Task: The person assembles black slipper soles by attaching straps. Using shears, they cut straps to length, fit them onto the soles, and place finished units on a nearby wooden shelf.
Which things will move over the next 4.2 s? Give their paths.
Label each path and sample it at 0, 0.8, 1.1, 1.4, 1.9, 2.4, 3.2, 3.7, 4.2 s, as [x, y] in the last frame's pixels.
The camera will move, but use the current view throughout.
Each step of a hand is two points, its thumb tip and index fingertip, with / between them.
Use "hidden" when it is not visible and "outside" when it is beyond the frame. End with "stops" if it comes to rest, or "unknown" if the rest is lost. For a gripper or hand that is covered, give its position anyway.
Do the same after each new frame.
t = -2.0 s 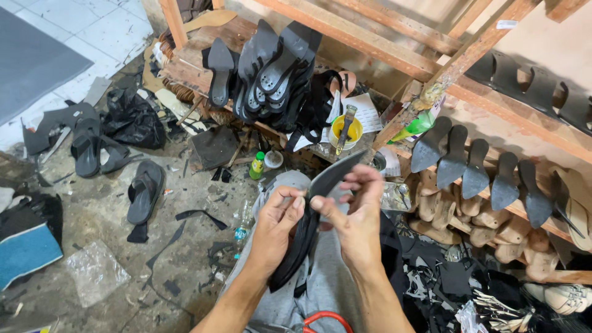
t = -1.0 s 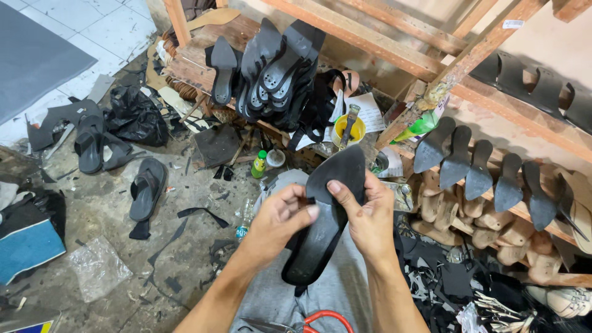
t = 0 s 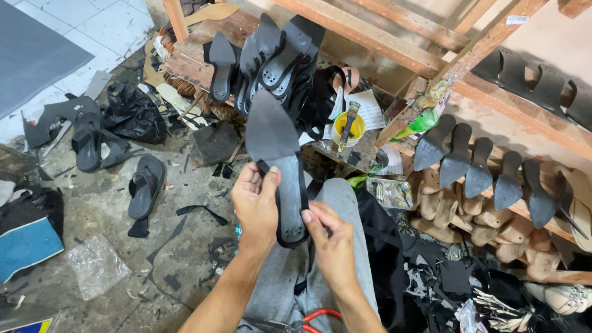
black pointed slipper sole: [279, 169] [299, 239] [298, 233] [301, 222] [291, 210] [300, 171] [301, 203] [286, 177] [300, 188]
left hand: [274, 170]/[275, 168] [316, 227]/[312, 227] [312, 208]/[305, 214] [302, 188]/[307, 189] [289, 174]/[295, 174] [267, 167]/[261, 133] [295, 170]/[304, 165] [284, 152]/[293, 149] [297, 163]/[302, 156]
right hand: [306, 215]/[301, 207] [338, 178]/[334, 184] [337, 166]/[323, 163] [319, 176]/[312, 162] [302, 217]/[307, 187] [309, 222]/[307, 204] [315, 194]/[309, 202] [301, 223]/[291, 222] [313, 190]/[310, 197]

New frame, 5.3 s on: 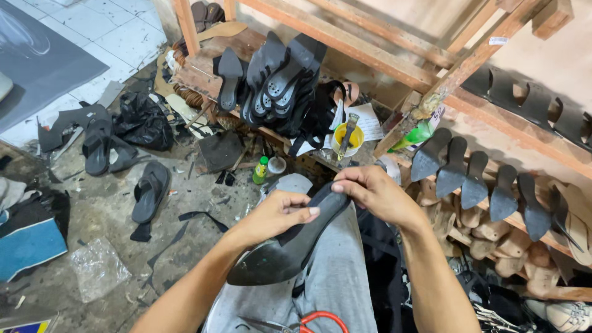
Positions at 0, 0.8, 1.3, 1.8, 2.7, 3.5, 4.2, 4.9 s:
black pointed slipper sole: [291, 240] [293, 205] [307, 177] [291, 186] [324, 189] [300, 175] [309, 182] [310, 167]
long black strap: hidden hidden [289, 239] [291, 235] [295, 227] [293, 229] [292, 230] [294, 225]
left hand: [312, 212]/[313, 221] [287, 180]/[295, 181] [291, 186]/[300, 177] [284, 176]/[287, 165] [310, 202]/[314, 168] [283, 144]/[283, 127] [305, 154]/[298, 133] [289, 158]/[304, 152]
right hand: [339, 189]/[336, 192] [308, 201]/[302, 191] [316, 203]/[313, 208] [302, 209]/[301, 209] [353, 178]/[337, 178] [326, 214]/[321, 211] [321, 181]/[322, 182] [338, 176]/[321, 181]

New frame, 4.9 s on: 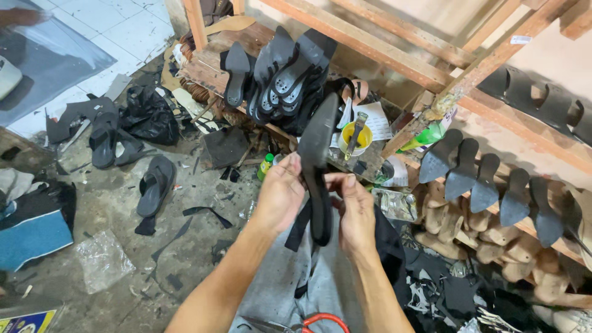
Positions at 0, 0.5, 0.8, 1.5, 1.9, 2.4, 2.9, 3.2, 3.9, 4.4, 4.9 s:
black pointed slipper sole: [316, 166] [319, 145] [323, 143] [424, 49] stops
black pointed slipper sole: [494, 83] [494, 83] [494, 83] [494, 83] [494, 83] [494, 83] [494, 83] [497, 84] [328, 189] [322, 224] [314, 198]
long black strap: [300, 226] [296, 235] [297, 236] [311, 211] [341, 162] [422, 180] [495, 182] [478, 145] [489, 175] [410, 180] [356, 187]
left hand: [296, 157]/[312, 152] [307, 155]/[337, 169] [317, 157]/[335, 171] [303, 232]/[299, 224] [341, 161]/[343, 155] [446, 152]/[451, 143] [525, 79]/[517, 96] [517, 84]/[522, 94] [327, 152]/[331, 148] [325, 246]/[320, 204] [316, 189]/[321, 172]
right hand: [346, 177]/[328, 182] [319, 207]/[316, 208] [327, 209]/[318, 203] [403, 90]/[416, 82] [354, 165]/[351, 165] [425, 180]/[444, 153] [571, 110]/[564, 102] [554, 71]/[548, 66] [528, 140]/[513, 128] [401, 181]/[405, 166] [361, 199]/[361, 178]

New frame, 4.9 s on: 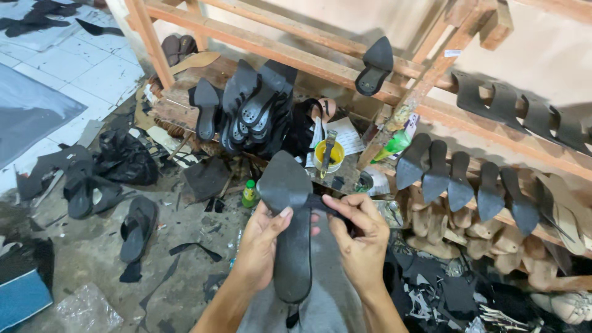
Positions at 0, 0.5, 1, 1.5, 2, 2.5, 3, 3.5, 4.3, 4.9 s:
black pointed slipper sole: [290, 222] [287, 213] [286, 212] [287, 212] [287, 213] [285, 217] [284, 222] [275, 203] [274, 205] [270, 198]
long black strap: [326, 207] [314, 207] [366, 191] [314, 215] [317, 234] [325, 225] [314, 226] [312, 219] [300, 219] [300, 218]
left hand: [288, 214]/[291, 196] [275, 205]/[272, 178] [285, 205]/[276, 183] [283, 201]/[281, 179] [284, 203]/[280, 178] [286, 207]/[278, 183] [280, 206]/[290, 195] [256, 181]/[297, 187] [258, 184]/[288, 186] [262, 187]/[290, 199]
right hand: [333, 218]/[328, 197] [320, 219]/[320, 201] [357, 201]/[361, 187] [310, 221]/[313, 207] [303, 222]/[303, 206] [303, 219]/[307, 209] [290, 226]/[313, 192] [298, 224]/[300, 200] [299, 234]/[296, 219] [292, 233]/[291, 213]

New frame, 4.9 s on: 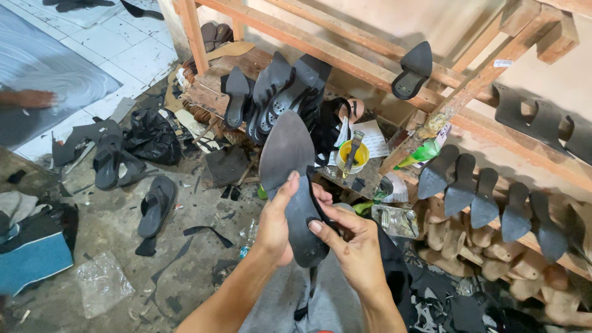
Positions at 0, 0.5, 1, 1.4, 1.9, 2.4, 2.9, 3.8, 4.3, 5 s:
black pointed slipper sole: [295, 190] [271, 172] [268, 168] [258, 172] [292, 256] [296, 254] [280, 215] [280, 207] [277, 205] [250, 214]
long black strap: [324, 213] [321, 220] [328, 214] [326, 224] [337, 198] [355, 187] [331, 203] [326, 204] [328, 204] [325, 210]
red-handled shears: outside outside outside outside outside outside outside [355, 209] [352, 213] [301, 317]
left hand: [291, 177]/[316, 192] [260, 154]/[284, 175] [260, 152]/[282, 172] [246, 154]/[268, 170] [332, 233]/[331, 198] [338, 230]/[337, 235] [301, 202]/[307, 189] [316, 204]/[319, 190] [307, 204]/[312, 189] [286, 197]/[289, 188]
right hand: [314, 226]/[315, 207] [331, 236]/[324, 224] [344, 232]/[341, 220] [329, 239]/[329, 222] [366, 204]/[361, 190] [355, 185]/[349, 176] [340, 315]/[337, 303] [335, 234]/[367, 208] [333, 236]/[372, 226] [312, 324]/[318, 315]

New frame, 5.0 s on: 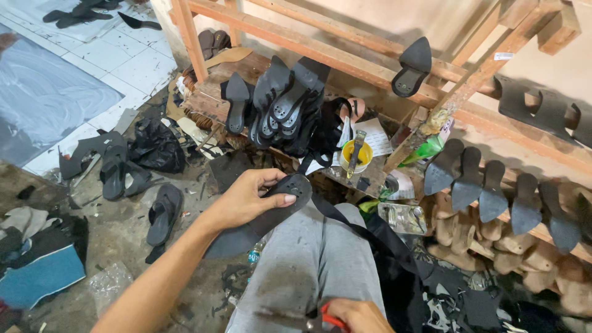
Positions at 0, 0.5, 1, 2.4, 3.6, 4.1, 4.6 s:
black pointed slipper sole: [256, 220] [272, 246] [260, 236] [312, 247] [314, 235] [312, 236] [309, 236]
long black strap: [331, 213] [354, 251] [347, 222] [342, 212] [332, 214] [326, 214] [318, 209]
red-handled shears: [313, 321] outside stops
left hand: [291, 202]/[293, 192] [320, 282]/[333, 257] [317, 249]/[320, 230] [315, 205]/[314, 198] [290, 162]/[310, 176] [291, 177]/[315, 201] [283, 175]/[311, 200]
right hand: [324, 327]/[329, 318] [362, 250]/[334, 179] [376, 234]/[345, 212] [347, 236]/[348, 211] [342, 228]/[342, 219] [340, 223]/[337, 222] [336, 236]/[332, 224]

